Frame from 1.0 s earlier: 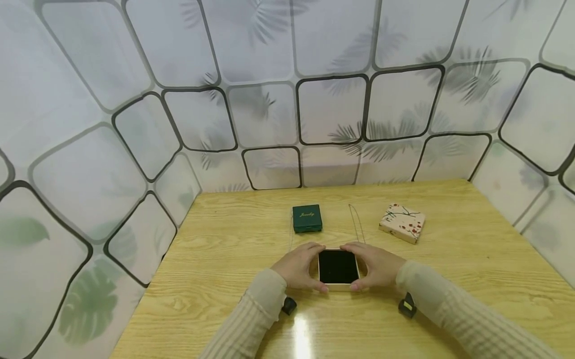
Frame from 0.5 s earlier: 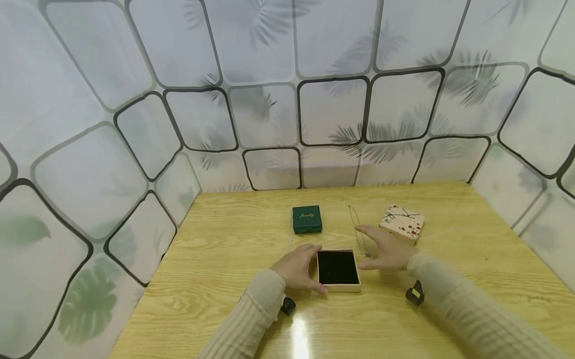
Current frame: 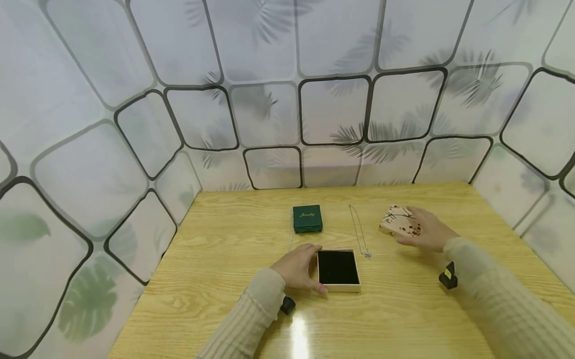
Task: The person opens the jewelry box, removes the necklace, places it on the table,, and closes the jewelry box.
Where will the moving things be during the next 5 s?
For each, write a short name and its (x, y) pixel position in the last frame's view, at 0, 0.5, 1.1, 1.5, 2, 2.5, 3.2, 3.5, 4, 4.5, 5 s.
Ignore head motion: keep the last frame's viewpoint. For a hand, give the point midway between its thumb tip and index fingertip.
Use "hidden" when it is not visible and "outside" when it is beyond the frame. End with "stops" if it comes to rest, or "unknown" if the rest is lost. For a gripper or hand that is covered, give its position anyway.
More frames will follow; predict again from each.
floral jewelry box lid: (402, 222) (402, 223) (402, 224) (402, 223) (402, 225) (391, 225) (359, 246) (349, 256) (343, 261) (342, 263) (344, 266)
cream box base with black lining: (339, 269) (339, 269) (339, 269) (339, 269) (350, 286) (350, 286) (350, 286) (350, 286) (350, 286) (350, 286) (356, 300)
left hand: (325, 267) (325, 267) (325, 267) (325, 267) (323, 265) (312, 261) (323, 255) (325, 255) (327, 259) (328, 262) (330, 265)
right hand: (400, 222) (412, 222) (412, 226) (411, 226) (410, 227) (398, 229) (367, 244) (357, 253) (349, 258) stops

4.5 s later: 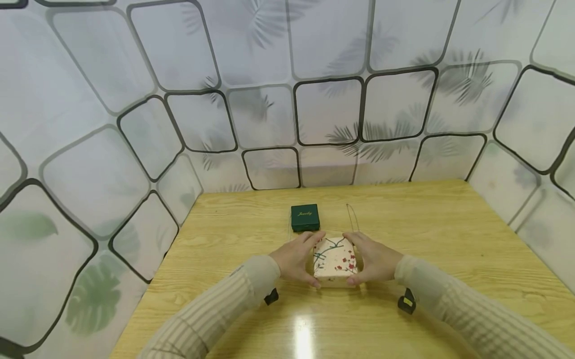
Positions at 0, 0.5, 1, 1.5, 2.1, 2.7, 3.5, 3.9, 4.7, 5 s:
floral jewelry box lid: (335, 258) (337, 261) (337, 262) (335, 262) (336, 265) (336, 267) (335, 268) (335, 262) (336, 246) (337, 241)
cream box base with black lining: (335, 284) (339, 286) (338, 287) (336, 287) (337, 288) (337, 287) (336, 287) (336, 281) (339, 263) (340, 259)
left hand: (324, 258) (326, 261) (325, 263) (323, 263) (324, 265) (324, 268) (323, 269) (322, 264) (324, 248) (326, 244)
right hand: (343, 255) (345, 257) (343, 259) (344, 259) (345, 262) (345, 264) (342, 264) (341, 260) (344, 243) (345, 238)

